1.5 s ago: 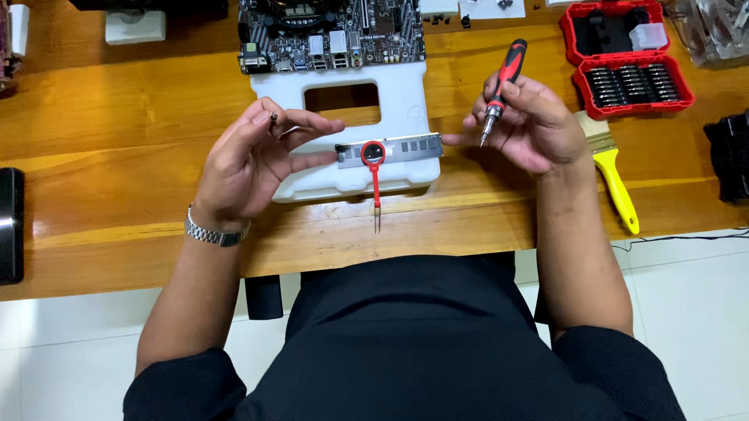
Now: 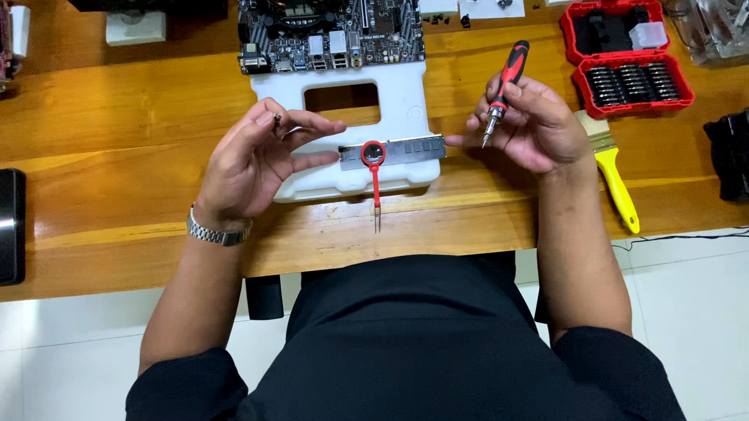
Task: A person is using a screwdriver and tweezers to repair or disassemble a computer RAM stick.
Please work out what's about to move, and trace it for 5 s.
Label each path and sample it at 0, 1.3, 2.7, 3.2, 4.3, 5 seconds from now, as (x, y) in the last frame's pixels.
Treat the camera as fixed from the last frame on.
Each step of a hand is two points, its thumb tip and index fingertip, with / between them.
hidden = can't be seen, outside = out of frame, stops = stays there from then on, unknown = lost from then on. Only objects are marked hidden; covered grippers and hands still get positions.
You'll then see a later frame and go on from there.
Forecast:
red and black screwdriver: (504, 90) (437, 92) (429, 97) stops
thin metal pick tool: (277, 122) (310, 106) (322, 105) stops
left hand: (273, 116)/(280, 136) (352, 131)/(364, 85) (363, 132)/(367, 102) (360, 129)/(357, 132) (362, 132)/(345, 142) (361, 131)/(346, 141)
right hand: (510, 93)/(494, 95) (421, 109)/(422, 96) (410, 115)/(416, 103) stops

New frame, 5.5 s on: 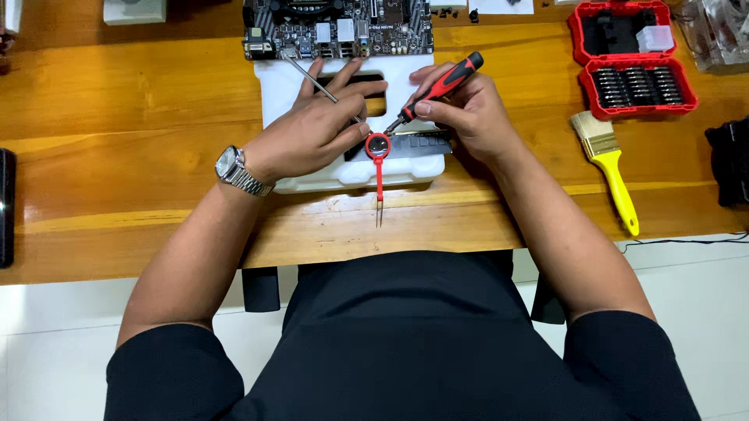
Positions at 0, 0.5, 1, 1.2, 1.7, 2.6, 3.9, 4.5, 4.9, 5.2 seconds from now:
red and black screwdriver: (435, 92) (436, 94) (435, 91) (435, 91) (435, 92) (435, 92) (435, 91) (435, 91) (437, 84) (433, 75)
right hand: (416, 109)/(419, 97) (416, 109)/(419, 99) (417, 109)/(420, 97) (417, 108)/(419, 98) (417, 108)/(419, 98) (417, 108)/(419, 98) (417, 108)/(420, 98) (416, 108)/(420, 93) (421, 99)/(425, 87) (418, 85)/(421, 79)

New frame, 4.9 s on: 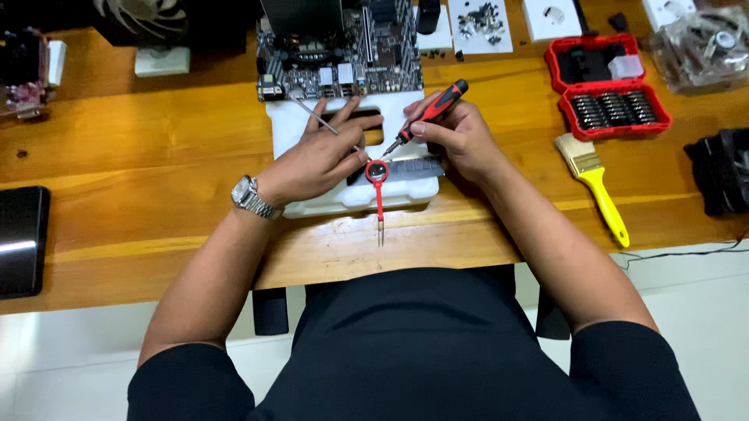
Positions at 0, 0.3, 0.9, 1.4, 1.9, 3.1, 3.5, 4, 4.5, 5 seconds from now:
red and black screwdriver: (427, 116) (424, 108) (421, 118) (421, 118) (421, 119) (422, 119) (422, 119) (425, 113) (494, 99) (494, 109)
thin metal pick tool: (331, 129) (330, 128) (328, 128) (329, 127) (331, 128) (329, 130) (330, 129) (329, 129) (279, 118) (310, 136)
right hand: (414, 129)/(417, 119) (411, 117)/(413, 112) (406, 129)/(411, 120) (406, 130)/(409, 121) (405, 132)/(408, 121) (406, 130)/(410, 120) (407, 129)/(410, 120) (412, 122)/(415, 115) (489, 103)/(483, 102) (493, 107)/(479, 111)

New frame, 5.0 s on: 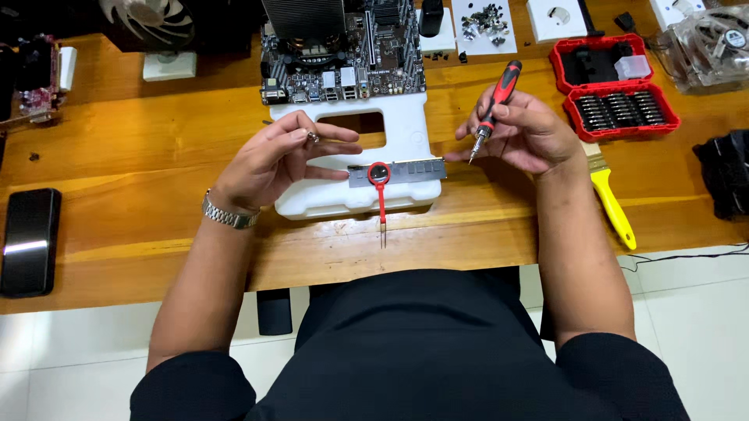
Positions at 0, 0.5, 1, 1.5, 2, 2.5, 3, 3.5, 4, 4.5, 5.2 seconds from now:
red and black screwdriver: (496, 109) (499, 106) (501, 105) (498, 108) (495, 111) (480, 100) (509, 98) (505, 106) (507, 104) (499, 96) (432, 95)
left hand: (302, 132)/(306, 145) (310, 134)/(312, 148) (311, 133)/(314, 146) (312, 132)/(315, 146) (314, 134)/(317, 148) (343, 146)/(359, 135) (308, 124)/(311, 136) (320, 133)/(319, 146) (321, 134)/(318, 146) (336, 139)/(348, 139) (351, 146)/(352, 146)
right hand: (495, 107)/(481, 111) (496, 108)/(482, 110) (497, 108)/(484, 110) (493, 111)/(480, 110) (490, 114)/(477, 111) (470, 113)/(468, 101) (506, 105)/(497, 97) (499, 116)/(488, 110) (501, 113)/(490, 109) (489, 107)/(484, 96) (413, 116)/(412, 103)

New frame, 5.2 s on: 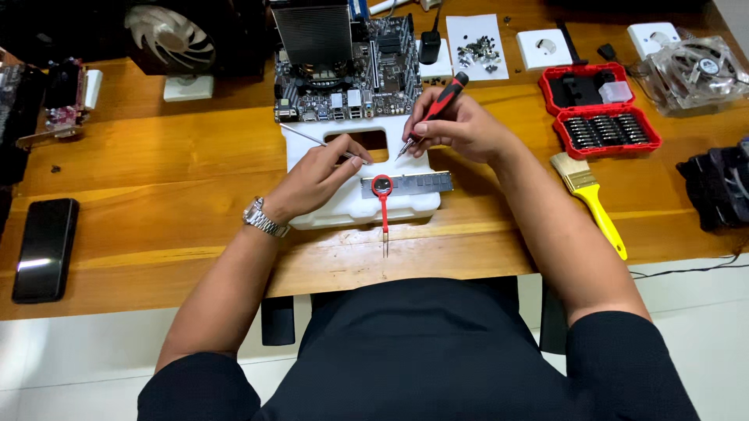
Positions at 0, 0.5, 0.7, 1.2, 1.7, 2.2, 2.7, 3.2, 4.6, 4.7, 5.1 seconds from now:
red and black screwdriver: (433, 113) (419, 121) (416, 120) (436, 109) (426, 123) (426, 127) (454, 89) (468, 78) (413, 122) (413, 121) (438, 96)
left hand: (359, 158)/(360, 159) (364, 165)/(362, 165) (365, 166)/(364, 166) (363, 169)/(375, 162) (362, 168)/(374, 162) (363, 170)/(375, 163) (364, 169)/(374, 162) (362, 170)/(374, 162) (362, 168)/(359, 169) (363, 168)/(360, 169) (362, 169)/(373, 161)
right hand: (416, 132)/(415, 120) (403, 144)/(402, 128) (399, 142)/(398, 127) (418, 129)/(420, 116) (409, 141)/(407, 130) (411, 144)/(406, 134) (432, 102)/(433, 94) (463, 78)/(477, 35) (389, 157)/(390, 142) (390, 155)/(391, 141) (418, 114)/(414, 106)

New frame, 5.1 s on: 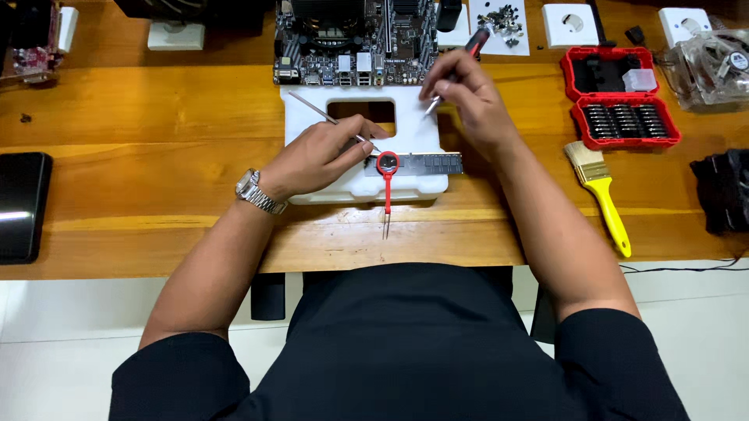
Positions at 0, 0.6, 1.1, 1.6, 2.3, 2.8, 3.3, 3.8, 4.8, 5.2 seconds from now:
red and black screwdriver: (458, 70) (482, 51) (471, 61) (417, 92) (416, 99) stops
left hand: (369, 145)/(380, 138) (367, 144)/(381, 138) (368, 144)/(381, 138) (371, 145)/(368, 144) (373, 149)/(370, 149) (376, 148)/(367, 149) (378, 146)/(369, 147) (375, 146)/(371, 149) (377, 146)/(375, 147) (378, 145)/(377, 146)
right hand: (434, 89)/(430, 79) (458, 77)/(462, 54) (449, 84)/(464, 21) (395, 130)/(396, 115) (392, 142)/(394, 123) stops

